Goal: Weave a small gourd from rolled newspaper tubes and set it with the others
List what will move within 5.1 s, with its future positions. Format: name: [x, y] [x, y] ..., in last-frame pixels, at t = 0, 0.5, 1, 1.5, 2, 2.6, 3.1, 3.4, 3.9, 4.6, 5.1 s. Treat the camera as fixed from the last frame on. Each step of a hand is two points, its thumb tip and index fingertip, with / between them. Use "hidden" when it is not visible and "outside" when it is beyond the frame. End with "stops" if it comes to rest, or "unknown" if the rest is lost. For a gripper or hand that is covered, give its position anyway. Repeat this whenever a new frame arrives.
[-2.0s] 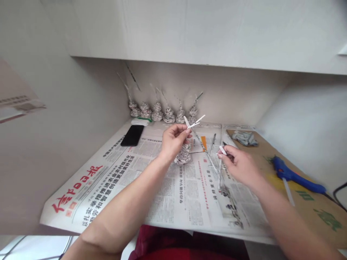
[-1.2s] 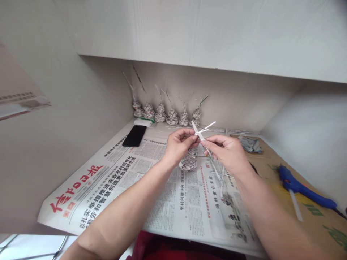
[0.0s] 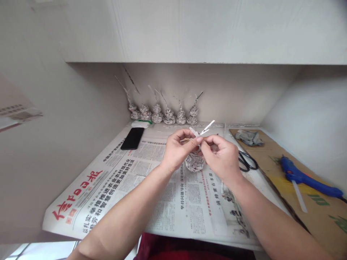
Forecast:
woven newspaper gourd: [194, 159] [193, 158] [191, 154] [194, 156] [193, 155] [194, 156] [194, 156] [193, 156] [191, 154] [186, 154] [184, 157]
short white paper strip: [198, 139] [197, 138] [199, 138] [199, 141] [198, 139] [200, 139] [199, 142] [196, 140] [197, 136] [220, 137] [213, 162]
left hand: [203, 138]/[196, 138] [200, 137]/[195, 139] [202, 137]/[196, 139] [203, 139]/[196, 140] [199, 136]/[193, 137] [202, 138]/[197, 138] [201, 139]/[197, 142] [194, 134]/[194, 139] [196, 140]/[195, 132] [191, 133]/[189, 132] [192, 133]/[189, 132]
right hand: [200, 141]/[200, 147] [199, 141]/[200, 145] [200, 140]/[202, 141] [202, 141]/[202, 143] [200, 140]/[202, 138] [203, 140]/[203, 142] [202, 143]/[204, 145] [200, 142]/[201, 142] [200, 140]/[201, 143] [222, 142]/[223, 144] [214, 163]/[216, 163]

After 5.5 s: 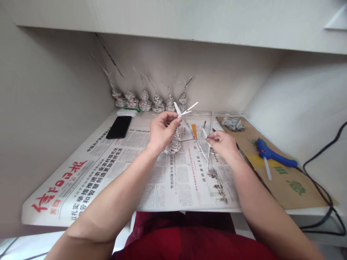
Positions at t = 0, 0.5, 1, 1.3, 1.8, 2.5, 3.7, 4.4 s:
woven newspaper gourd: [173, 142] [172, 143] [166, 137] [166, 139] [169, 141] [183, 152] [187, 142] [184, 141]
long rolled newspaper tube: [197, 142] [197, 142] [197, 134] [194, 124] [188, 124] [178, 145] [156, 140] [156, 140]
left hand: [181, 119]/[179, 118] [178, 115]/[175, 114] [170, 111]/[166, 110] [171, 111]/[167, 110] [177, 114]/[172, 114] [199, 131]/[195, 125] [190, 121]/[191, 124] [192, 125]/[186, 114]
right hand: [207, 140]/[207, 139] [206, 140]/[206, 141] [202, 142]/[205, 145] [206, 137]/[209, 140] [206, 136]/[205, 138] [202, 134]/[200, 133] [188, 138]/[187, 127] [185, 139]/[179, 135]

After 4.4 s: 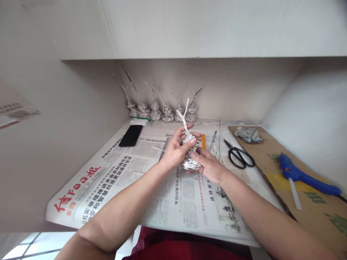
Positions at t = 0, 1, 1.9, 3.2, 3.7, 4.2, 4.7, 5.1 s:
woven newspaper gourd: [190, 154] [193, 151] [196, 149] [189, 162] [191, 161] [203, 148] [198, 138] [197, 139]
left hand: [198, 139]/[193, 126] [198, 140]/[195, 134] [196, 136]/[200, 138] [188, 128]/[190, 141] [186, 127]/[190, 134] [205, 155]/[200, 137] [200, 148]/[197, 137] [203, 154]/[199, 140]
right hand: [191, 152]/[186, 147] [184, 159]/[190, 149] [187, 155]/[193, 148] [185, 158]/[186, 149] [186, 157]/[188, 149] [200, 144]/[205, 138] [209, 136]/[201, 137] [205, 140]/[193, 138]

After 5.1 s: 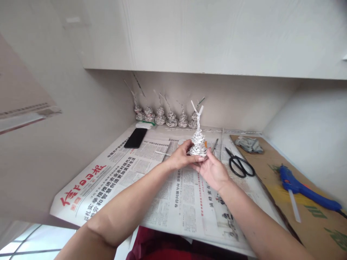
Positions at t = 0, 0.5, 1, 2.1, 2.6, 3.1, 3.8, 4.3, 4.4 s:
woven newspaper gourd: [198, 144] [193, 147] [197, 149] [172, 125] [135, 117] stops
left hand: [204, 159]/[201, 145] [201, 147]/[198, 148] [200, 145]/[200, 149] [174, 126]/[167, 122] [138, 115]/[133, 112] unknown
right hand: [206, 146]/[195, 143] [199, 150]/[195, 145] [195, 155]/[193, 148] [180, 174]/[178, 172] [180, 173]/[178, 178] [180, 171]/[179, 177] [180, 173]/[178, 176] [206, 150]/[202, 153] [211, 149]/[207, 146]

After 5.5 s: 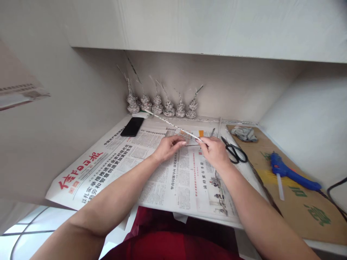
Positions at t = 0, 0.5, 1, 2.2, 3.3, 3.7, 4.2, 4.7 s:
long rolled newspaper tube: [173, 126] [165, 129] [165, 131] [166, 126] [178, 131] [185, 140] stops
left hand: [186, 140]/[185, 141] [185, 136]/[183, 137] [184, 135]/[182, 137] [173, 125]/[174, 129] [165, 119]/[167, 129] [188, 144]/[191, 142] [186, 143]/[194, 139] [189, 147]/[197, 140]
right hand: [198, 141]/[196, 145] [192, 144]/[191, 142] [194, 143]/[191, 143] [191, 144]/[194, 155] [198, 142]/[196, 137] [192, 146]/[191, 141] [192, 149]/[190, 144] [193, 149]/[188, 145]

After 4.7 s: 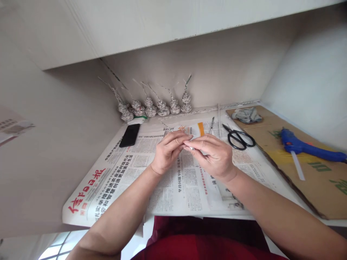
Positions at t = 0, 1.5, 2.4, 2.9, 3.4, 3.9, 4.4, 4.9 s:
long rolled newspaper tube: [182, 142] [175, 139] [147, 137] [147, 142] [147, 143] [127, 156] stops
short dark-tipped newspaper tube: [211, 126] [211, 126] [211, 126] [209, 129] [188, 125] [176, 137] [182, 142] [184, 142]
left hand: [186, 146]/[193, 137] [184, 145]/[190, 137] [179, 142]/[179, 140] [178, 146]/[179, 147] [183, 142]/[181, 138] [179, 134]/[177, 135] [183, 138]/[181, 138] [187, 141]/[186, 142]
right hand: [190, 148]/[183, 145] [191, 150]/[186, 149] [213, 138]/[208, 137] [208, 138]/[212, 137] [202, 135]/[204, 136] [193, 144]/[194, 142] [193, 144]/[194, 143] [191, 144]/[191, 145]

